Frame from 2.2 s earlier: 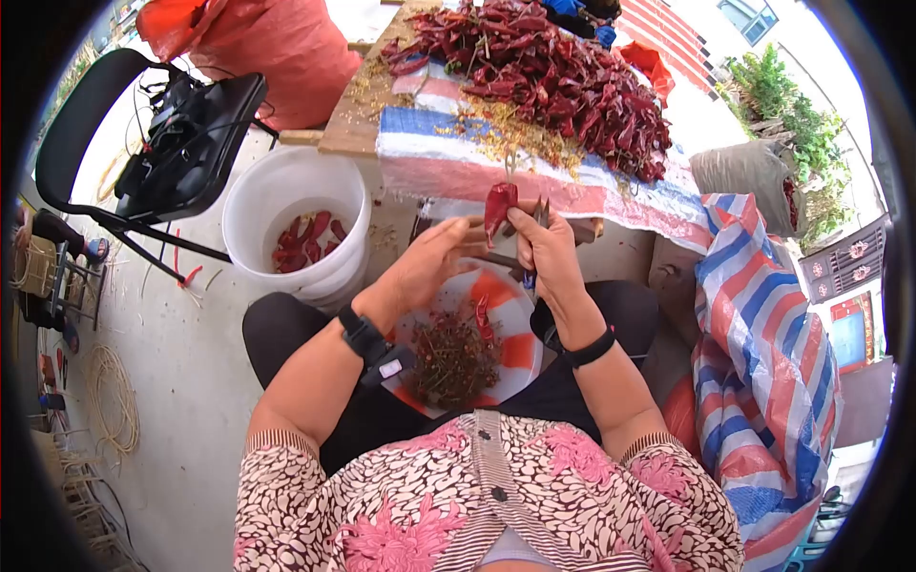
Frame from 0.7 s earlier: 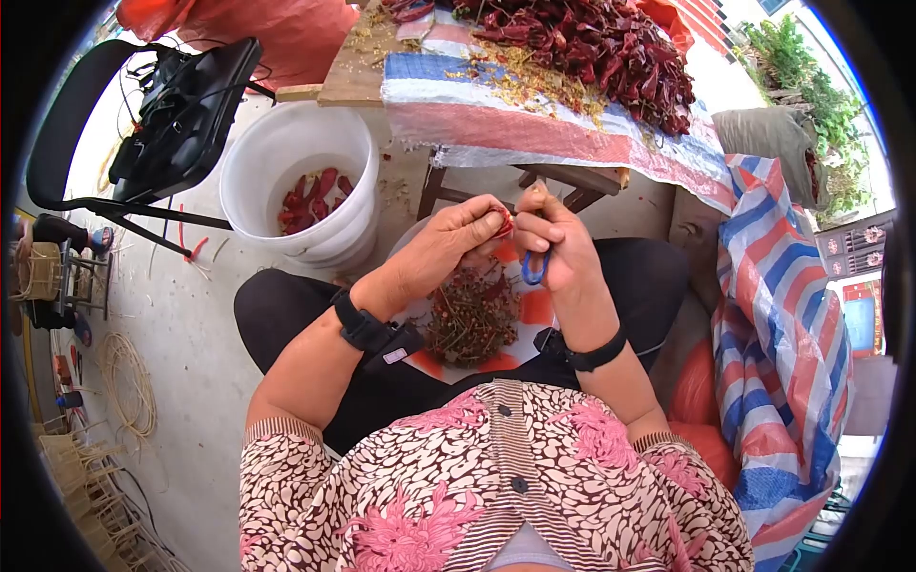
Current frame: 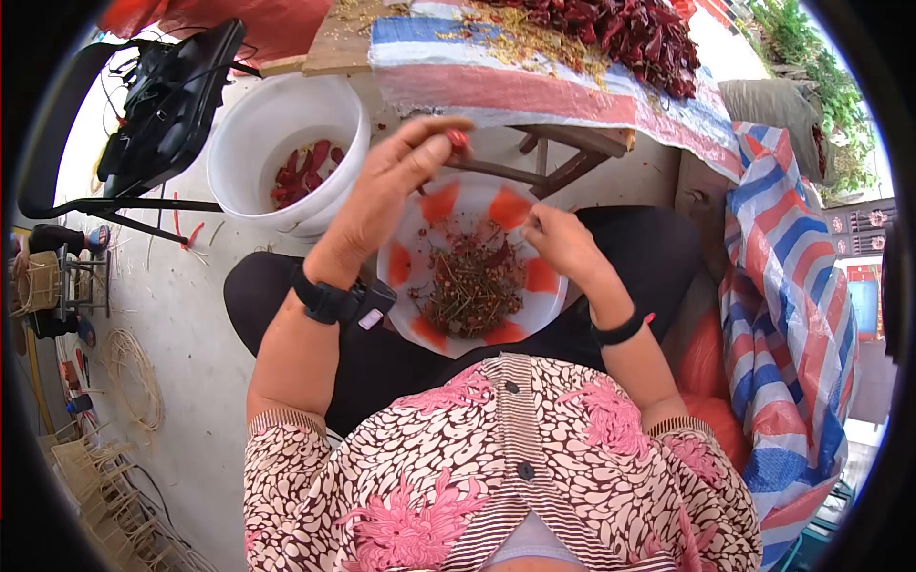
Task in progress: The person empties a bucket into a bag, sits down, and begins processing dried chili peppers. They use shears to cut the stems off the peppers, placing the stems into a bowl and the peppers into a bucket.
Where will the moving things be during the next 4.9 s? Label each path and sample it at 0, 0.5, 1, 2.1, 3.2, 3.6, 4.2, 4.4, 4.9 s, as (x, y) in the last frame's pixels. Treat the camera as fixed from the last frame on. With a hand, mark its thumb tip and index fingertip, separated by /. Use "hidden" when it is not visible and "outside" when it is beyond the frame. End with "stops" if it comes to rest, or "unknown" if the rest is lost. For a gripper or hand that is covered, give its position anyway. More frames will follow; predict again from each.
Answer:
small blue-handled shears: hidden hidden hidden (566, 208) (558, 236) (593, 163) (627, 77) (606, 93) (534, 153)
dried red chili pepper: (449, 144) (338, 137) hidden hidden hidden hidden hidden hidden hidden
dried red chili pepper: (498, 256) hidden hidden (516, 216) (396, 116) hidden hidden hidden hidden
dried red chili pepper: hidden hidden hidden hidden hidden hidden (597, 36) (569, 43) (476, 130)
left hand: (441, 139)/(465, 131) (354, 133)/(343, 112) (419, 160)/(426, 142) (521, 206)/(524, 198) (393, 136)/(387, 106) (396, 109)/(392, 89) (437, 102)/(442, 87) (448, 111)/(455, 83) (468, 147)/(483, 102)
right hand: (525, 234)/(533, 231) (502, 267)/(499, 264) (495, 274)/(493, 269) (543, 205)/(530, 194) (538, 243)/(555, 234) (604, 57)/(600, 62) (606, 36)/(602, 35) (584, 46)/(586, 48) (496, 117)/(493, 122)

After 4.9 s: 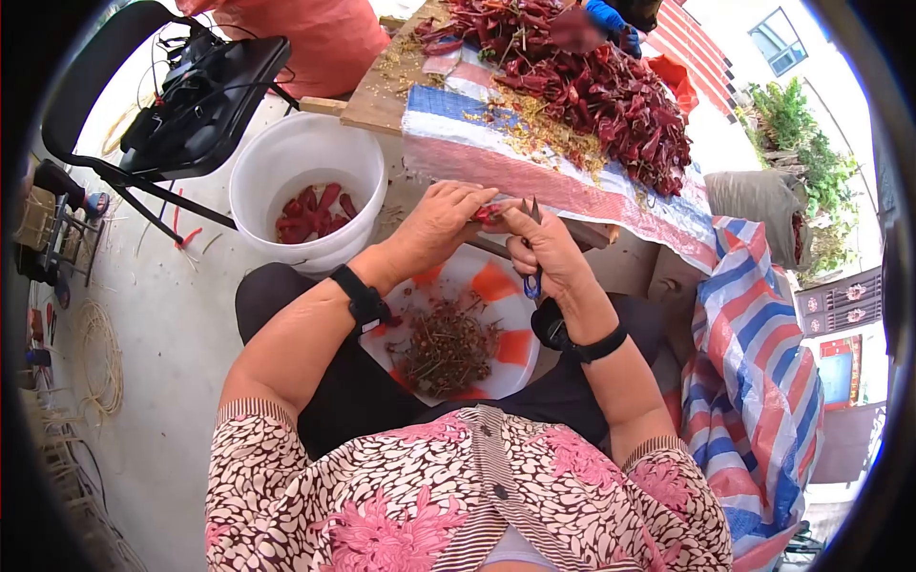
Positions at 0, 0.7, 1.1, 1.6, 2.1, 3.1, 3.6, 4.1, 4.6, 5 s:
small blue-handled shears: (532, 243) (507, 253) (507, 291) (492, 315) (522, 288) (493, 293) (514, 308) (502, 303) (514, 293) (500, 307)
dried red chili pepper: (487, 214) (474, 240) (475, 294) (460, 283) (468, 259) (467, 280) stops
left hand: (476, 227)/(497, 190) (482, 230)/(483, 254) (482, 290)/(483, 306) (462, 281)/(465, 295) (470, 265)/(467, 264) (471, 292)/(463, 290) (467, 290)/(463, 289) (470, 283)/(465, 284) (470, 286)/(467, 285) (470, 291)/(465, 292)
right hand: (507, 208)/(503, 210) (485, 227)/(491, 225) (505, 222)/(504, 235) (479, 320)/(497, 310) (498, 300)/(506, 278) (488, 296)/(484, 306) (502, 319)/(497, 313) (486, 312)/(498, 303) (499, 303)/(506, 298) (489, 314)/(498, 306)

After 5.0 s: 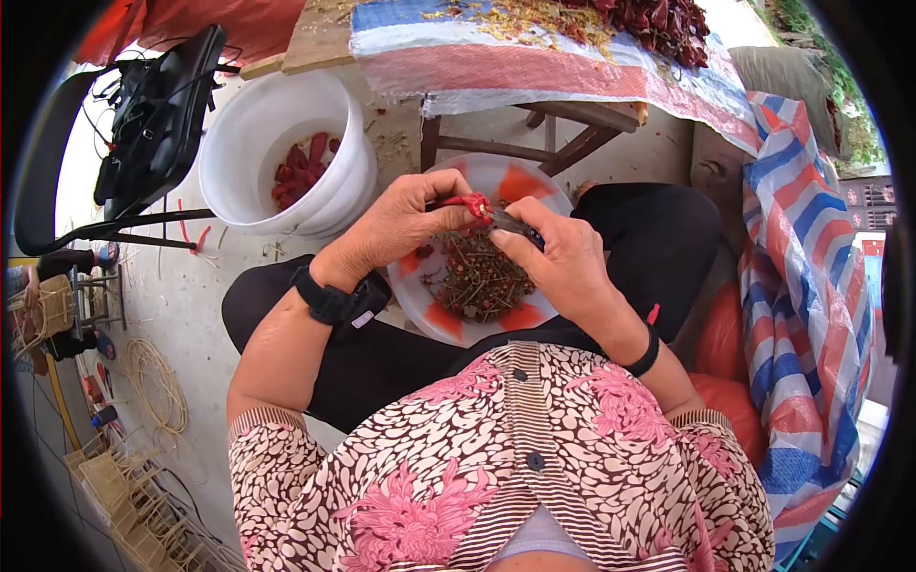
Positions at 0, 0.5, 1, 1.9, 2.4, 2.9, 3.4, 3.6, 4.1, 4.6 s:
small blue-handled shears: (515, 226) (508, 231) (513, 229) (516, 236) (502, 279) (504, 244) (456, 211) (416, 216) hidden hidden
dried red chili pepper: (471, 207) (469, 206) (475, 216) (476, 241) (471, 286) (440, 244) (349, 180) (343, 184) (303, 159) hidden
left hand: (474, 214)/(470, 215) (471, 213)/(469, 213) (484, 228)/(481, 229) (484, 234)/(484, 245) (477, 281)/(476, 293) (443, 238)/(444, 246) (346, 181)/(352, 175) (348, 185)/(350, 179) (305, 163)/(307, 149) (310, 152)/(311, 133)
right hand: (501, 238)/(513, 225) (494, 243)/(498, 241) (495, 236)/(504, 225) (493, 261)/(500, 231) (495, 290)/(494, 291) (498, 239)/(496, 250) (427, 227)/(431, 215) (377, 230)/(372, 197) (449, 226)/(444, 218) (449, 265)/(439, 261)

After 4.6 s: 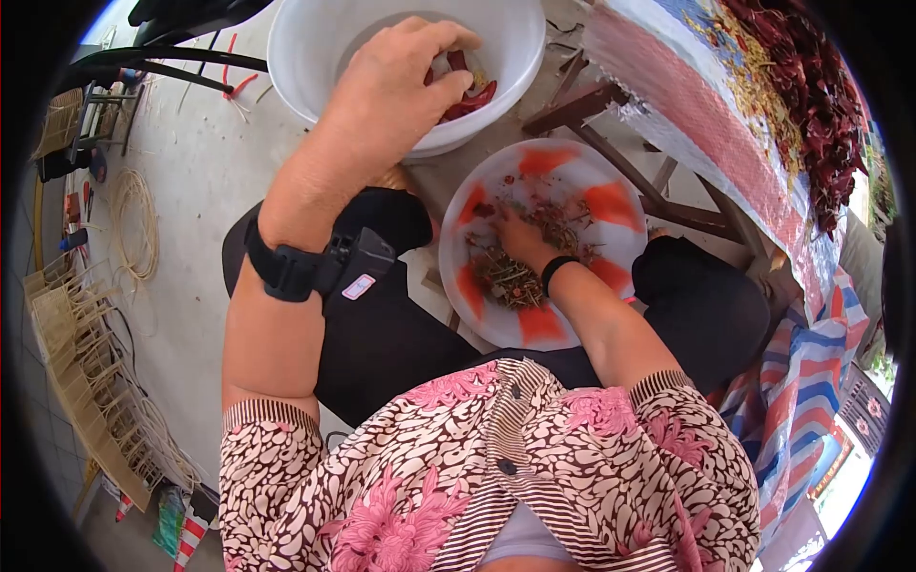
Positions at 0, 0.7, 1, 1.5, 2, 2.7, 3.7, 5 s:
small blue-handled shears: hidden (524, 213) (596, 265) (629, 305) (696, 283) (763, 258) (714, 283) (782, 231)
small red chili piece: (484, 210) (509, 184) (599, 206) (671, 238) hidden hidden hidden hidden
dried red chili pepper: hidden hidden hidden hidden hidden (771, 190) (661, 227) hidden
left hand: (461, 72)/(472, 46) (507, 93)/(512, 72) (544, 195)/(578, 157) (635, 215)/(636, 204) (427, 22)/outside (681, 186)/(677, 166) (665, 242)/(655, 230) (452, 46)/outside
right hand: (501, 236)/(492, 224) (518, 219)/(514, 192) (583, 253)/(584, 203) (614, 285)/(628, 240) (794, 188)/(814, 181) (747, 231)/(770, 219) (687, 251)/(699, 241) (769, 215)/(763, 200)

